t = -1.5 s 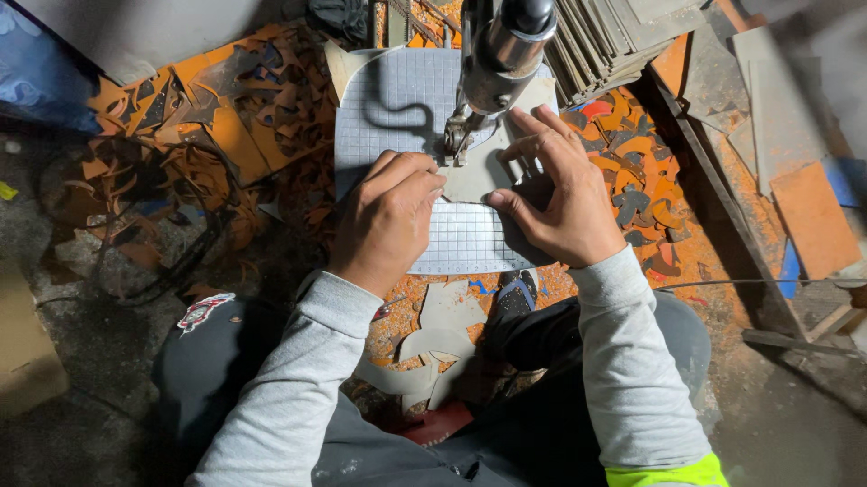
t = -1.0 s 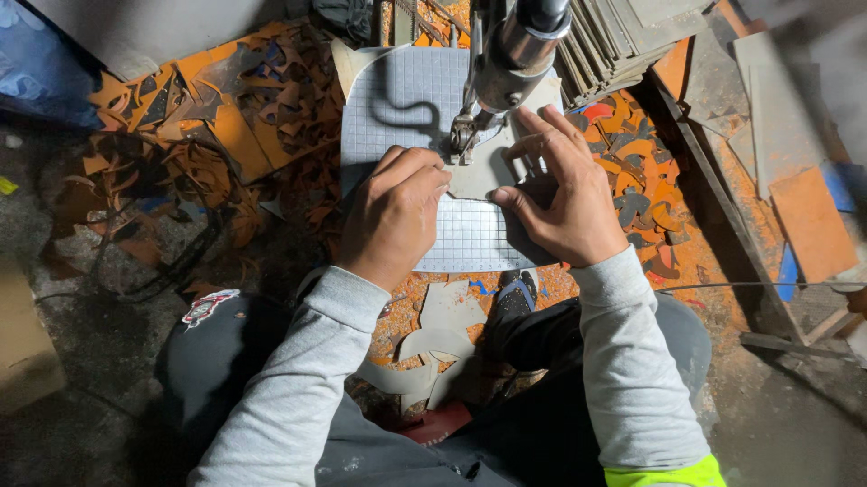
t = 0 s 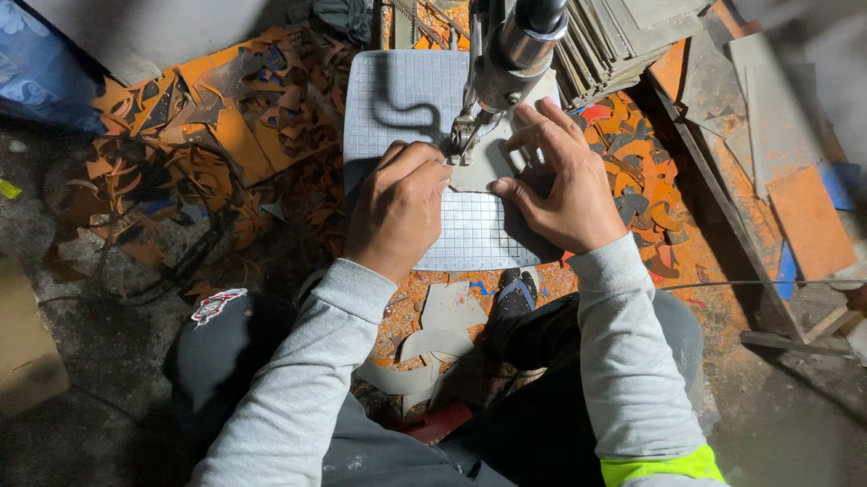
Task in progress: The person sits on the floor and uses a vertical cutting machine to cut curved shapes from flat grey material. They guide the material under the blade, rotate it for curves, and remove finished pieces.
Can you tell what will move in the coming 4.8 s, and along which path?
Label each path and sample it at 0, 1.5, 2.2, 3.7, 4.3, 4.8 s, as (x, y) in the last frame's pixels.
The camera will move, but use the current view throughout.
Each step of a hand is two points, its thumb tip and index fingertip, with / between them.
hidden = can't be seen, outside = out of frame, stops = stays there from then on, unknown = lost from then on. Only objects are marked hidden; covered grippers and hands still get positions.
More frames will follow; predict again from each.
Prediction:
curved grey sheet piece: (489, 157) (495, 140) (497, 136) (545, 138) (488, 231) (482, 227)
left hand: (442, 179)/(448, 173) (444, 162)/(444, 155) (440, 150)/(440, 153) (349, 173)/(338, 157) (450, 253)/(452, 230) (454, 246)/(443, 218)
right hand: (494, 188)/(514, 139) (497, 166)/(514, 105) (499, 158)/(514, 99) (545, 179)/(576, 126) (525, 272)/(527, 209) (521, 267)/(531, 223)

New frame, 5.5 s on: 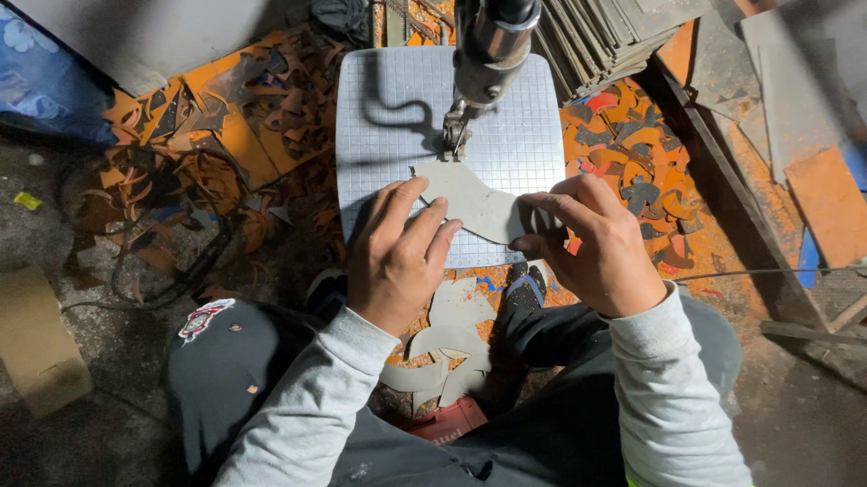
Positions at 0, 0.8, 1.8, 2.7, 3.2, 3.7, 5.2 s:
curved grey sheet piece: (474, 204) (478, 201) (475, 197) (474, 193) (468, 188) stops
left hand: (453, 226)/(442, 202) (457, 221)/(444, 201) (456, 216)/(443, 197) (448, 213)/(441, 200) (468, 233)/(461, 212) (487, 253)/(478, 222) (485, 246)/(477, 213)
right hand: (523, 244)/(526, 199) (533, 236)/(527, 192) (521, 231)/(525, 188) (512, 231)/(524, 189) (503, 227)/(517, 189) (503, 223)/(517, 187) (499, 217)/(516, 179)

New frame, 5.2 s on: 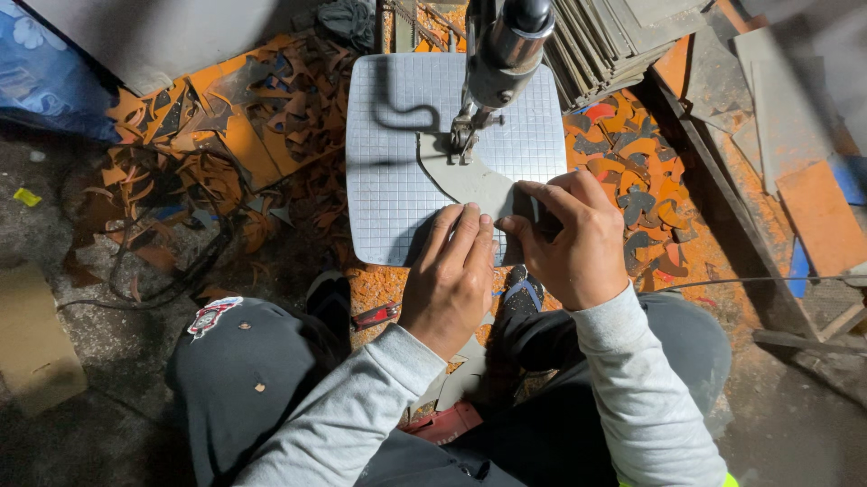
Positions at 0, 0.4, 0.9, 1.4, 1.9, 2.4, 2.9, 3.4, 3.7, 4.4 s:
curved grey sheet piece: (475, 185) (475, 184) (471, 180) (468, 176) (468, 175) (467, 173) (462, 171) (461, 173) (465, 169) (467, 166)
left hand: (491, 247)/(484, 214) (489, 247)/(483, 214) (482, 238)/(475, 209) (480, 248)/(467, 205) (486, 259)/(461, 202) (493, 260)/(459, 197) (463, 242)/(451, 193) (491, 240)/(458, 197) (487, 239)/(468, 206) (483, 239)/(466, 207)
right hand: (506, 218)/(523, 182) (506, 217)/(523, 182) (500, 217)/(515, 183) (494, 215)/(509, 185) (486, 216)/(502, 192) (483, 214)/(501, 191) (466, 208)/(499, 193) (511, 186)/(514, 163) (521, 159)/(489, 121) (528, 162)/(486, 127)

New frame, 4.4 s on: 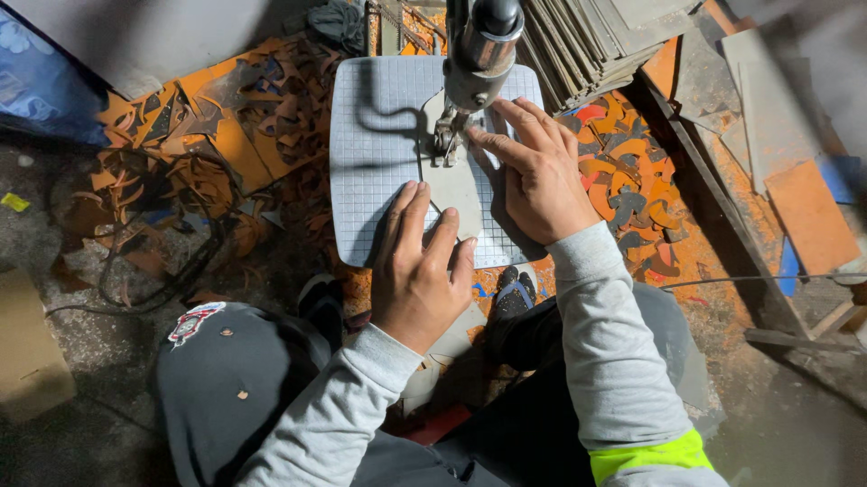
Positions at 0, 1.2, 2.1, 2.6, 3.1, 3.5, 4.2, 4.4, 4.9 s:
curved grey sheet piece: (454, 172) (446, 165) (443, 162) (449, 156) (451, 154) (453, 153) (457, 147) (461, 143) (468, 141)
left hand: (470, 244)/(453, 213) (440, 237)/(436, 210) (417, 225)/(425, 202) (406, 213)/(415, 196) (425, 209)/(414, 193) (422, 199)/(414, 187) (413, 187)/(411, 175) (407, 182)/(408, 170) (404, 162)/(406, 150)
right hand: (514, 166)/(472, 133) (516, 169)/(477, 132) (504, 161)/(482, 136) (498, 170)/(489, 145) (477, 158)/(495, 147) (477, 160)/(500, 149) (478, 164)/(507, 158) (477, 166)/(509, 164) (474, 170)/(510, 169)

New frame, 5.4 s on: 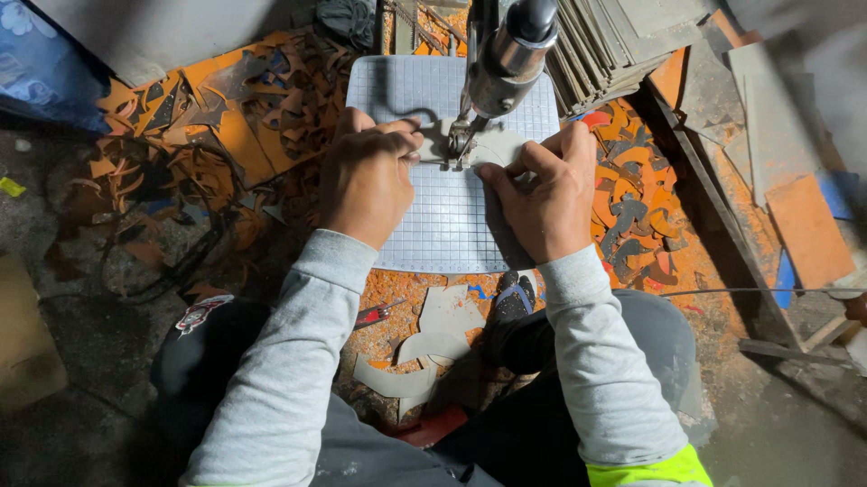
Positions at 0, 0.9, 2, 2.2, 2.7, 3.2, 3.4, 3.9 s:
curved grey sheet piece: (485, 145) (538, 112) (567, 292) (516, 324) (374, 371) stops
arch-shaped grey sheet piece: (433, 346) (433, 346) (433, 346) (433, 346) (433, 346) (424, 345) (403, 319) (463, 371)
left hand: (408, 150)/(415, 142) (421, 63)/(414, 50) (365, 301)/(357, 293) (380, 316)/(369, 307) (394, 315)/(378, 314) (394, 307)/(380, 299) (395, 308)/(374, 314) (392, 324)/(387, 306)
right hand: (481, 173)/(520, 177) (537, 136)/(576, 131) (591, 283)/(588, 269) (545, 312)/(535, 301) (461, 336)/(458, 327) (423, 339)/(409, 321) (408, 330)/(406, 308) (464, 370)/(453, 338)

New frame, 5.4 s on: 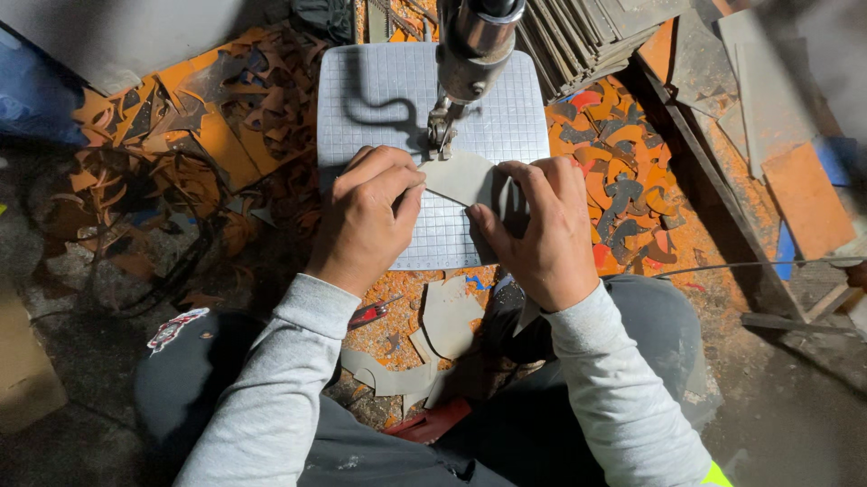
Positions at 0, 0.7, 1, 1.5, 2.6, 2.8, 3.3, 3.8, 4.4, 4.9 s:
arch-shaped grey sheet piece: (481, 181) (460, 175) (457, 172) (452, 166) (451, 156) (449, 152) (446, 146) (452, 140) (454, 135) (480, 125)
left hand: (419, 184)/(418, 178) (417, 181)/(415, 176) (419, 177)/(416, 173) (418, 174)/(416, 170) (417, 164)/(412, 159) (416, 161)/(411, 156) (414, 155)/(408, 153) (415, 149)/(409, 150) (411, 139)/(406, 142) (378, 112)/(378, 122)
right hand: (478, 210)/(504, 167) (474, 205)/(504, 163) (473, 201)/(503, 161) (473, 196)/(502, 156) (471, 183)/(498, 143) (470, 181)/(495, 141) (467, 174)/(493, 135) (469, 168)/(493, 128) (468, 160)/(491, 121) (472, 133)/(500, 100)

